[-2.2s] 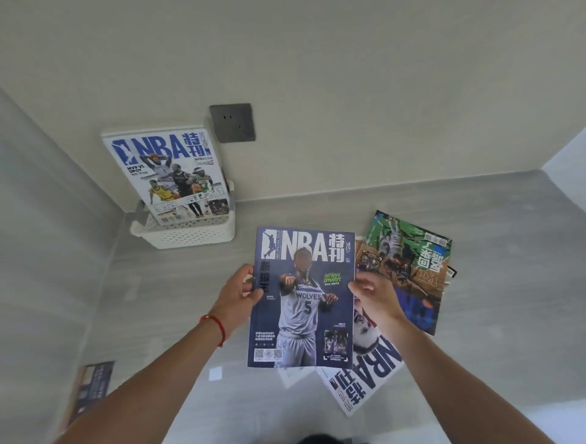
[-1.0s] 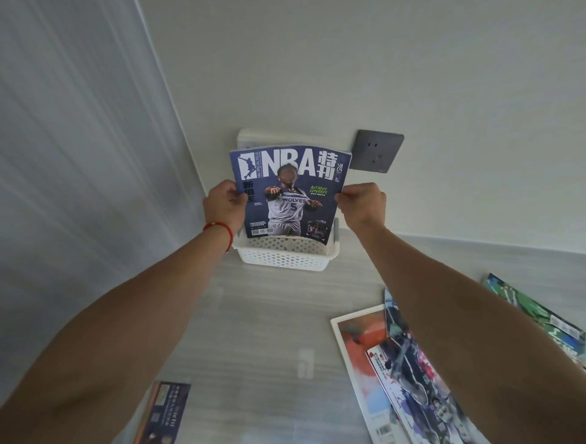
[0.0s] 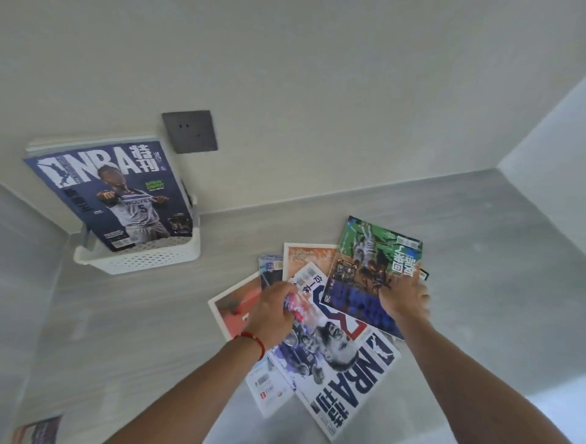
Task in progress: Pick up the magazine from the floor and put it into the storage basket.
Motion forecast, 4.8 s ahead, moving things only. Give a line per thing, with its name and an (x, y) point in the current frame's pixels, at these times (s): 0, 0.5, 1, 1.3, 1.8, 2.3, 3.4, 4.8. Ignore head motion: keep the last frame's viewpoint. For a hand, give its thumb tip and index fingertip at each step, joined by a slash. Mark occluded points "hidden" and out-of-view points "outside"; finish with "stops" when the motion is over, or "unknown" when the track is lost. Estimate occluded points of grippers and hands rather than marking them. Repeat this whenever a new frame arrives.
green and brown NBA magazine with blue title: (373, 273) (375, 274) (368, 261) (289, 275) (150, 237) (88, 178) (119, 202) (119, 202)
white NBA magazine with large 3: (328, 346) (328, 346) (328, 346) (328, 346) (328, 346) (328, 346) (328, 346) (229, 301)
left hand: (286, 308)/(299, 290) (324, 326)/(333, 294) (357, 224)/(370, 189) (276, 235)/(277, 238) (92, 249)/(97, 252) (39, 201)/(46, 203) (206, 308)/(206, 288) (179, 302)/(189, 302)
right hand: (383, 290)/(409, 278) (401, 282)/(401, 286) (385, 243)/(378, 240) (298, 232)/(298, 217) (211, 243)/(202, 238) (156, 174)/(152, 182) (256, 293)/(250, 282) (279, 293)/(306, 272)

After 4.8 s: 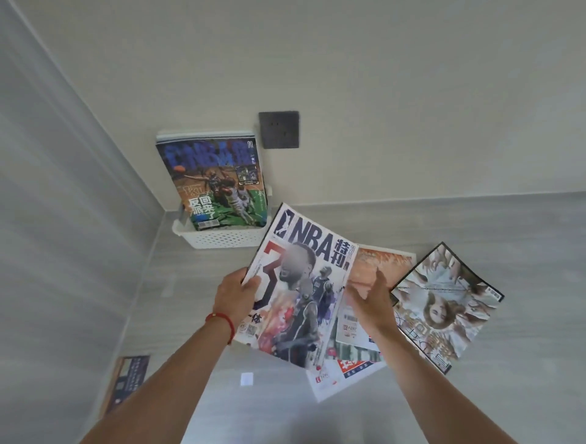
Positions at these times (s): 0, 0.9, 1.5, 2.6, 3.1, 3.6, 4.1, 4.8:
white NBA magazine with large 3: (295, 287) (186, 162) (206, 181) (231, 179) stops
black-bordered magazine with girl surrounded by hands: (444, 307) (444, 307) (444, 307) (402, 297) (335, 325) (301, 319) (201, 181) (206, 192)
left hand: (256, 277)/(264, 279) (162, 176)/(164, 188) (191, 209)/(196, 200) (331, 324)/(336, 296) (299, 321)/(275, 294) (268, 313)/(270, 316) (165, 181)/(169, 180) (188, 199)/(185, 190)
right hand: (344, 285)/(371, 271) (243, 160)/(246, 170) (271, 187)/(264, 196) (367, 327)/(369, 302) (344, 309)/(356, 290) (325, 292)/(322, 286) (247, 175)/(254, 185) (255, 196)/(237, 189)

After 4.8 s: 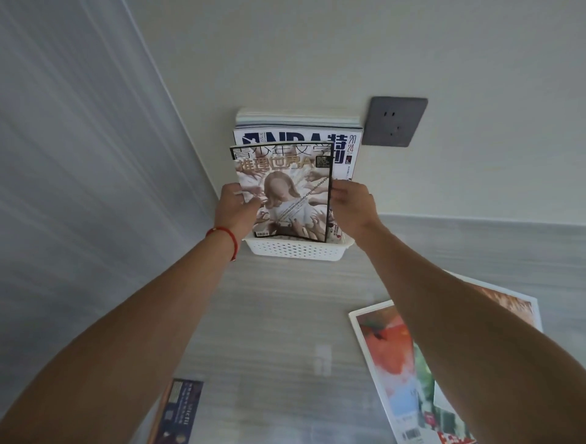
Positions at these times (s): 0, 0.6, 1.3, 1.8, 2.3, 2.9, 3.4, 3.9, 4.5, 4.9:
Special Focus magazine with peach field cover: (499, 307) (509, 359) (496, 411) (511, 390) (349, 205) (284, 200) (297, 205) stops
Special Focus magazine with red and blue cover: (396, 371) (396, 371) (396, 371) (396, 371) (396, 371) (396, 371) (396, 371) (423, 389) (412, 373) (404, 402)
magazine with woman and pink title: (430, 394) (430, 394) (430, 394) (430, 394) (430, 394) (430, 394) (430, 394) (527, 389) (547, 373) (547, 373)
left hand: (258, 199)/(255, 188) (350, 312)/(348, 289) (430, 384)/(421, 336) (431, 350)/(446, 346) (280, 207)/(281, 207) (247, 198)/(249, 204) (245, 234)/(252, 221) (378, 375)/(390, 344) (395, 388)/(371, 362) (381, 364)/(373, 327)
right hand: (343, 204)/(319, 192) (432, 319)/(472, 308) (489, 427)/(488, 428) (516, 385)/(539, 364) (397, 197)/(387, 196) (349, 200)/(330, 201) (373, 256)/(361, 236) (443, 368)/(452, 325) (434, 414)/(434, 373) (465, 411)/(442, 352)

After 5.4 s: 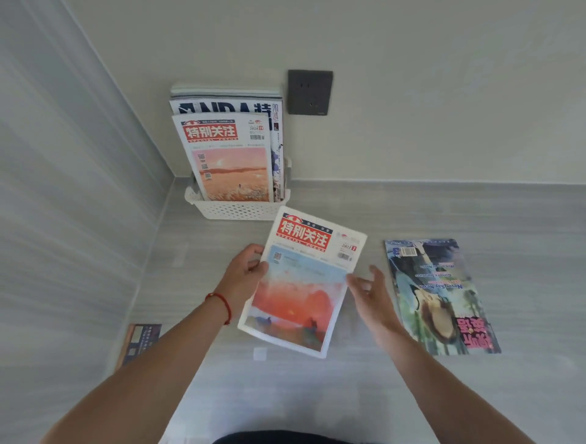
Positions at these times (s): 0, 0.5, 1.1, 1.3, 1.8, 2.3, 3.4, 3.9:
Special Focus magazine with red and blue cover: (302, 282) (224, 139) (232, 163) (231, 162) (231, 162) (231, 162) hidden hidden
magazine with woman and pink title: (440, 295) (440, 295) (440, 295) (440, 295) (434, 294) (357, 299) (243, 154) (229, 160)
left hand: (266, 264)/(271, 258) (178, 141)/(178, 138) (198, 179)/(202, 174) (193, 196)/(196, 184) (297, 287)/(303, 266) (331, 317)/(317, 290) (198, 183)/(194, 186) (193, 168)/(196, 175)
right hand: (346, 278)/(364, 267) (276, 142)/(271, 145) (277, 177)/(273, 158) (303, 197)/(305, 175) (396, 299)/(417, 278) (382, 326)/(373, 311) (293, 155)/(297, 168) (272, 158)/(272, 171)

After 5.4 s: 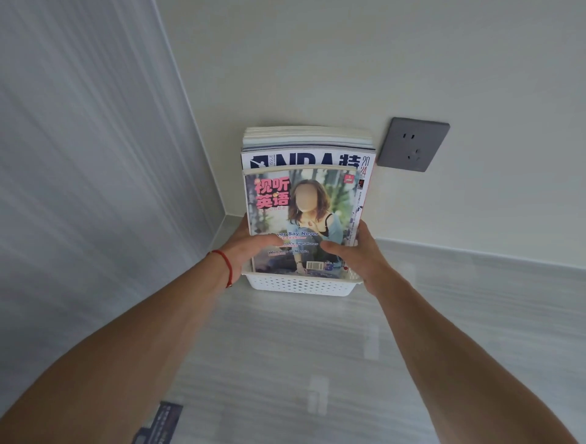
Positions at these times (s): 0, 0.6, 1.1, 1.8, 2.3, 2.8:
white NBA magazine with large 3: (309, 160) (271, 235) (155, 357) outside outside (4, 437)
magazine with woman and pink title: (300, 222) (278, 303) (212, 413) outside outside outside
white perforated storage basket: (302, 284) (303, 372) outside outside outside outside
left hand: (288, 241)/(266, 219) (275, 348)/(227, 308) outside outside outside outside
right hand: (319, 245)/(341, 221) (309, 326)/(321, 276) (263, 398)/(248, 331) (166, 424)/(142, 366) (181, 374)/(154, 354) (175, 360)/(147, 343)

